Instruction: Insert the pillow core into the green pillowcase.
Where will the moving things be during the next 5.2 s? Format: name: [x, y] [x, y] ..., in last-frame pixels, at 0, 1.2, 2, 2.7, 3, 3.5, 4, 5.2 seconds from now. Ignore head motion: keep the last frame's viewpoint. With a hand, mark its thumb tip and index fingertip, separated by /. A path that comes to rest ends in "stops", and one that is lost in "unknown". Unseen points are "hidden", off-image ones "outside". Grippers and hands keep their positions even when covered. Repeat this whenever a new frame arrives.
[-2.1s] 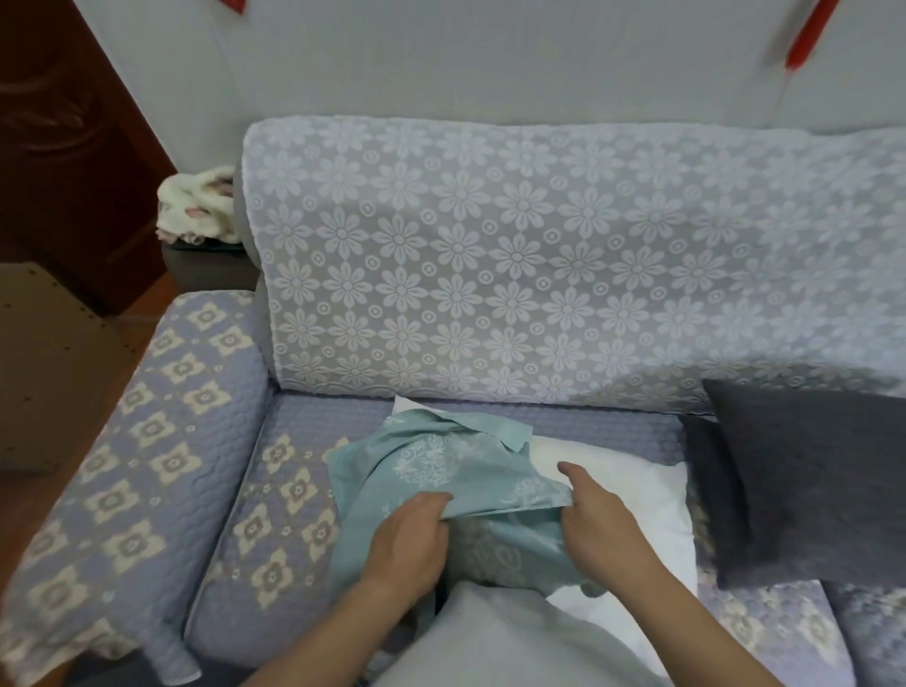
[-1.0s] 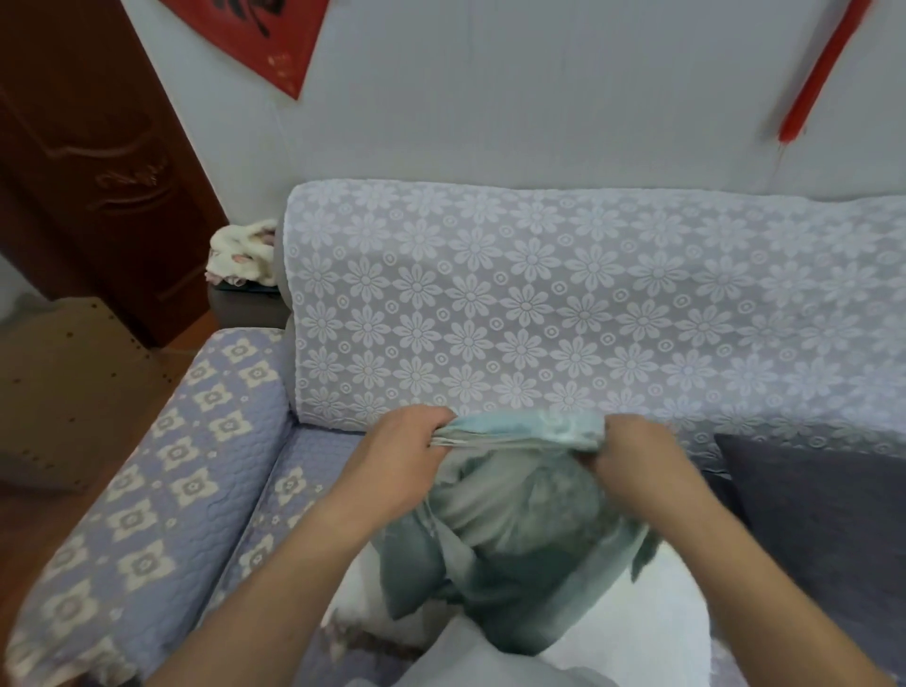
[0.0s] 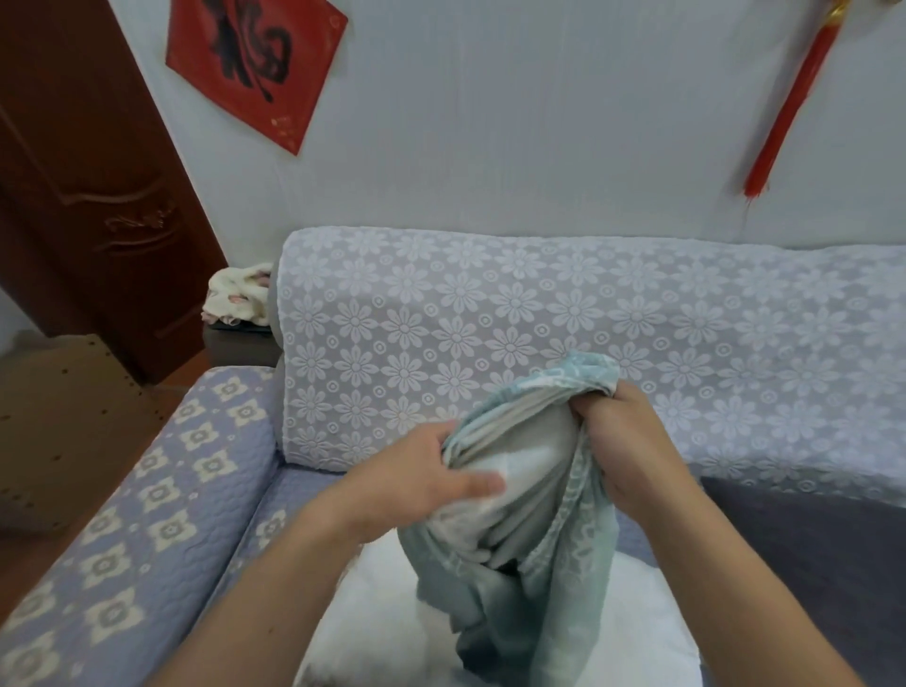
green patterned pillowcase: [521, 503] [470, 474] [481, 479] [459, 490] [440, 496] [382, 527] [275, 487] [307, 438]
left hand: [512, 481]/[506, 461] [452, 414]/[454, 403] [467, 460]/[474, 426] [415, 435]/[430, 420] [406, 439]/[420, 420] [351, 458]/[383, 454] [258, 439]/[285, 432] [301, 433]/[302, 425]
right hand: [564, 389]/[537, 382] [521, 406]/[521, 375] [519, 403]/[500, 386] [458, 429]/[456, 421] [454, 451]/[439, 440] [385, 500]/[373, 477] [292, 469]/[289, 456] [309, 428]/[303, 405]

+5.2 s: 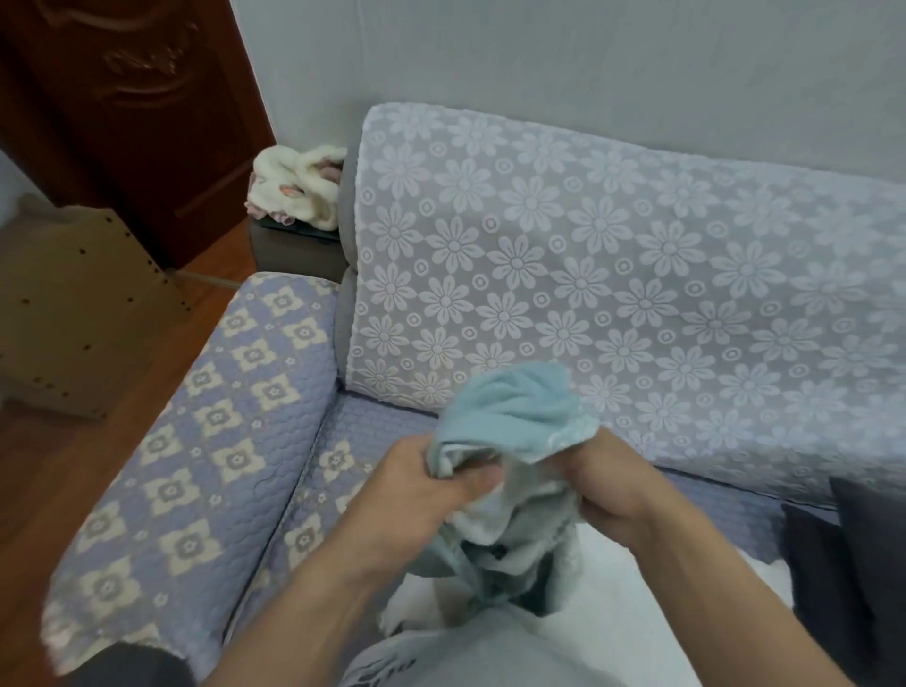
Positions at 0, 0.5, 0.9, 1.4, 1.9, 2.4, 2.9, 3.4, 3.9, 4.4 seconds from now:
green patterned pillowcase: [510, 475] [503, 514] [460, 527] [357, 581] [294, 555] [459, 515] [470, 541] [501, 547] [499, 584] [516, 595]
white pillow core: [609, 616] [609, 616] [609, 616] [609, 616] [519, 584] [638, 629] [639, 639] [648, 637] [669, 641] [678, 641]
left hand: [506, 470]/[507, 459] [445, 460]/[442, 429] [425, 519]/[439, 499] [235, 548]/[254, 537] [301, 532]/[302, 525] [502, 552]/[505, 556] [450, 579]/[478, 582] [521, 603]/[524, 554] [502, 648]/[525, 626] [475, 671]/[510, 666]
right hand: [505, 455]/[487, 414] [540, 534]/[534, 508] [469, 477]/[457, 457] [410, 466]/[407, 458] [479, 490]/[495, 501] [515, 575]/[533, 593] [522, 563]/[532, 582] [533, 598]/[514, 580] [564, 560]/[518, 584] [580, 517]/[539, 524]

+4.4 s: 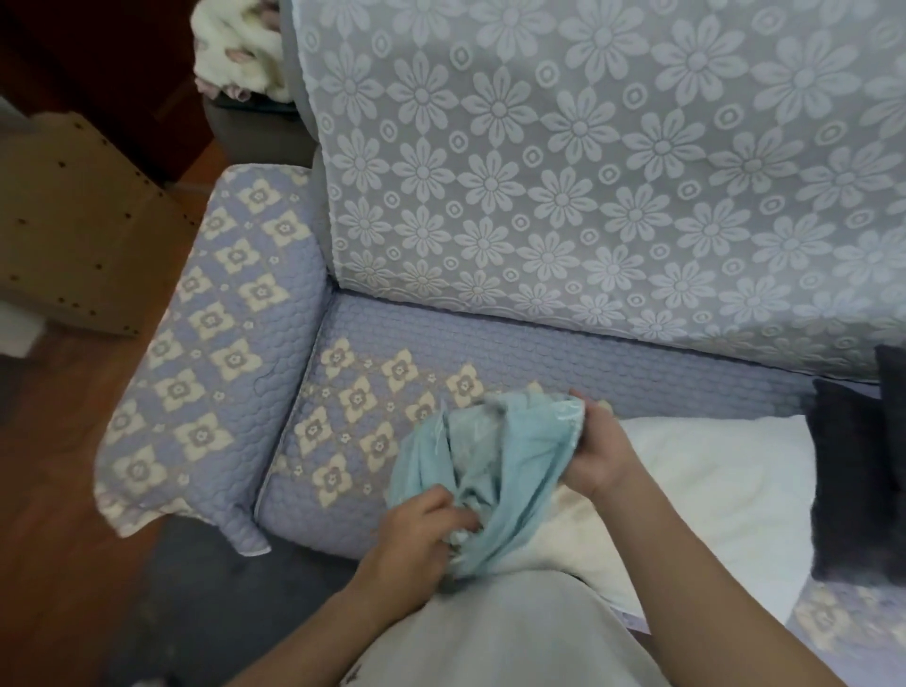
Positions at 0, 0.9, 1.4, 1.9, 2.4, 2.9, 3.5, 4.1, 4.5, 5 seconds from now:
green patterned pillowcase: [484, 467] [566, 444] [567, 430] [547, 457] [506, 456] [525, 438] [565, 412] [590, 397] [602, 397] [606, 395]
white pillow core: [672, 510] [718, 580] [738, 536] [782, 540] [714, 499] [712, 509] [623, 540] [592, 550] [616, 555] [616, 548]
left hand: [439, 534]/[473, 529] [455, 431]/[491, 429] [406, 506]/[437, 488] [458, 512]/[483, 508] [467, 468]/[434, 431] [454, 435]/[465, 403] [378, 421]/[385, 409] [475, 415]/[512, 399] [556, 422]/[567, 365] [541, 411]/[559, 399]
right hand: [558, 392]/[514, 401] [767, 391]/[719, 402] [848, 351]/[846, 339] [661, 373]/[641, 382] [619, 366]/[607, 380] [682, 380]/[687, 376] [609, 410]/[619, 379] [640, 375]/[654, 338] [652, 381]/[663, 341] [662, 374]/[669, 333]

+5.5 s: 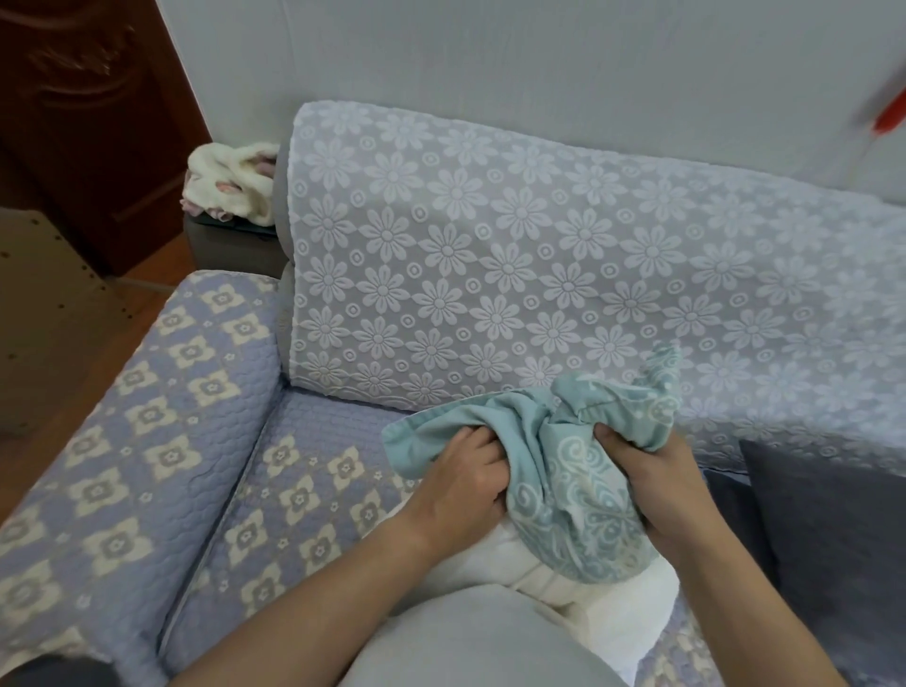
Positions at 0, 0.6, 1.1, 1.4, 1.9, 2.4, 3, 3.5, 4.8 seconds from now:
green patterned pillowcase: [559, 467] [603, 423] [557, 422] [534, 420] [538, 426] [557, 386] [396, 490] [402, 494] [395, 487]
white pillow core: [559, 595] [615, 558] [599, 555] [563, 546] [549, 474] [656, 523] [499, 498] stops
left hand: [520, 471]/[524, 462] [400, 455]/[400, 450] [354, 468]/[352, 474] [358, 588]/[356, 574] [360, 387]/[396, 428] [359, 444]/[331, 448] [312, 572]/[318, 573] [316, 559]/[317, 557] [353, 526]/[344, 536]
right hand: [595, 430]/[588, 416] [740, 331]/[742, 342] [679, 332]/[679, 338] [695, 304]/[698, 314] [662, 297]/[654, 293] [597, 200]/[611, 203] [482, 534]/[502, 525] [438, 538]/[437, 547] [401, 536]/[400, 538]

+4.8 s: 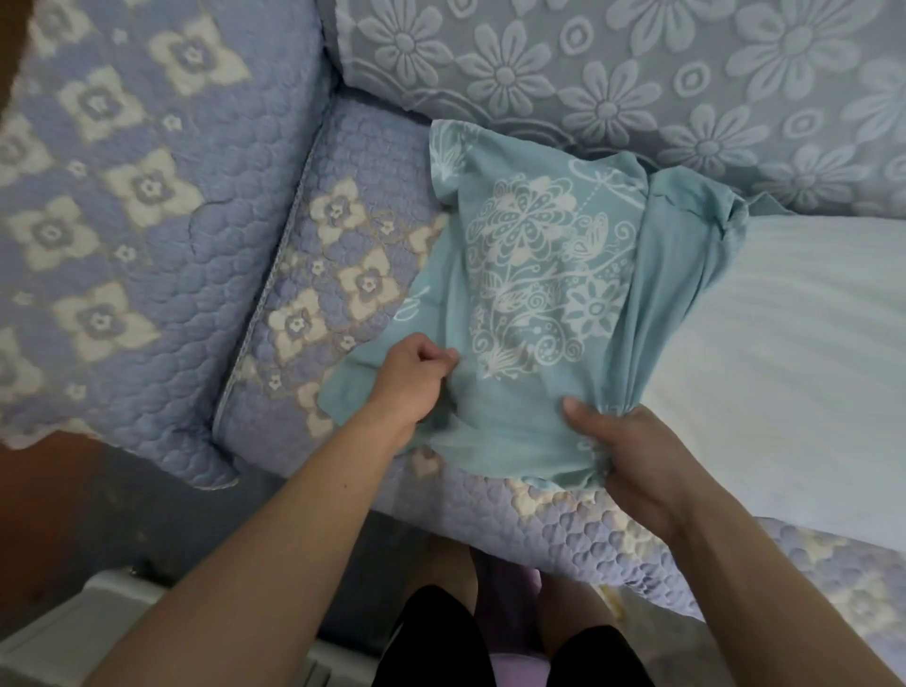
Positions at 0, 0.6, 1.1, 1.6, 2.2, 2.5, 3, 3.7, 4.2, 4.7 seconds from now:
green patterned pillowcase: [545, 305] [563, 285] [562, 292] [558, 294] [571, 283] [565, 305] [549, 344] [572, 296] [567, 359] [535, 386]
white pillow core: [750, 361] [750, 361] [750, 361] [750, 361] [784, 362] [831, 367] [834, 378] [814, 391] [864, 357] [782, 384]
left hand: [455, 349]/[442, 364] [541, 406]/[536, 421] [443, 411]/[460, 408] [484, 366]/[472, 366] [482, 282]/[443, 314] [429, 279]/[407, 312] [396, 366]/[390, 376] [456, 368]/[430, 351] [436, 416]/[424, 421] [436, 332]/[394, 322]
right hand: [557, 401]/[547, 395] [537, 389]/[512, 382] [539, 388]/[513, 383] [512, 456]/[490, 412] [621, 494]/[626, 509] [722, 495]/[736, 511] [711, 473]/[711, 513] [718, 225]/[724, 256] [724, 331]/[711, 365] [607, 211]/[610, 231]

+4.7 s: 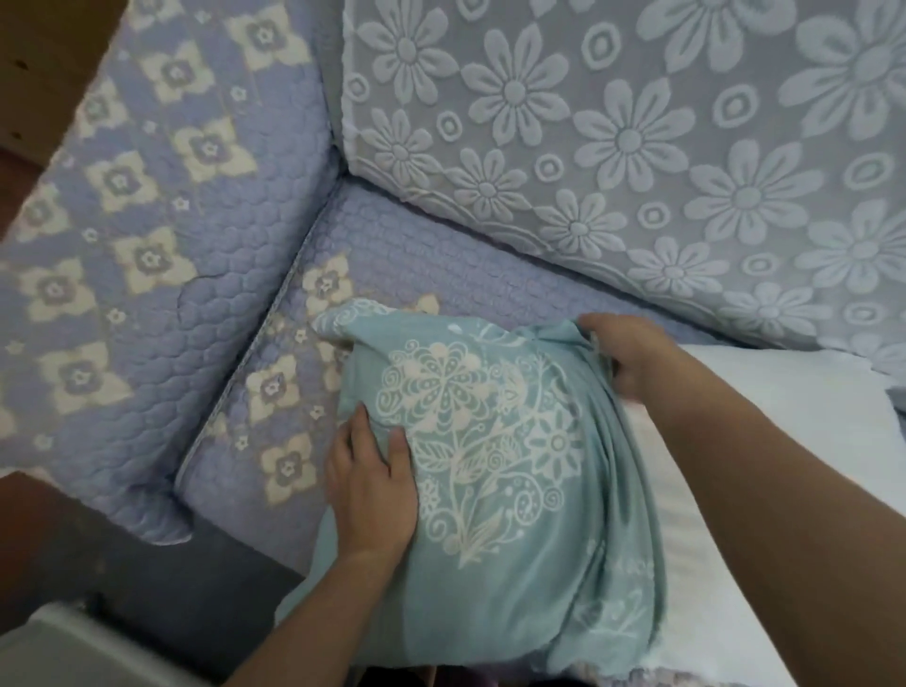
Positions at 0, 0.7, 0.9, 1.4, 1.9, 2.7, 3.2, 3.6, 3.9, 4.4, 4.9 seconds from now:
green patterned pillowcase: [481, 489] [519, 473] [521, 455] [544, 461] [536, 452] [527, 462] [541, 518] [809, 501] [483, 516] [477, 501] [572, 542]
white pillow core: [722, 524] [779, 553] [764, 563] [836, 510] [839, 565] [782, 564] [844, 615] outside [779, 634] [773, 642] [773, 642]
left hand: [388, 425]/[355, 406] [354, 367]/[358, 389] [395, 348]/[389, 344] [467, 465]/[449, 413] [336, 401]/[312, 415] [451, 388]/[444, 356] [540, 375]/[490, 386] [643, 392]/[495, 427] [358, 614]/[334, 638] [421, 562]/[427, 538] [430, 576]/[438, 505]
right hand: [569, 322]/[576, 336] [768, 383]/[784, 375] [744, 363]/[777, 361] [780, 517]/[776, 560] [694, 651]/[701, 671] [691, 354]/[693, 362] [704, 466]/[718, 482] outside outside [551, 624]/[575, 601] outside

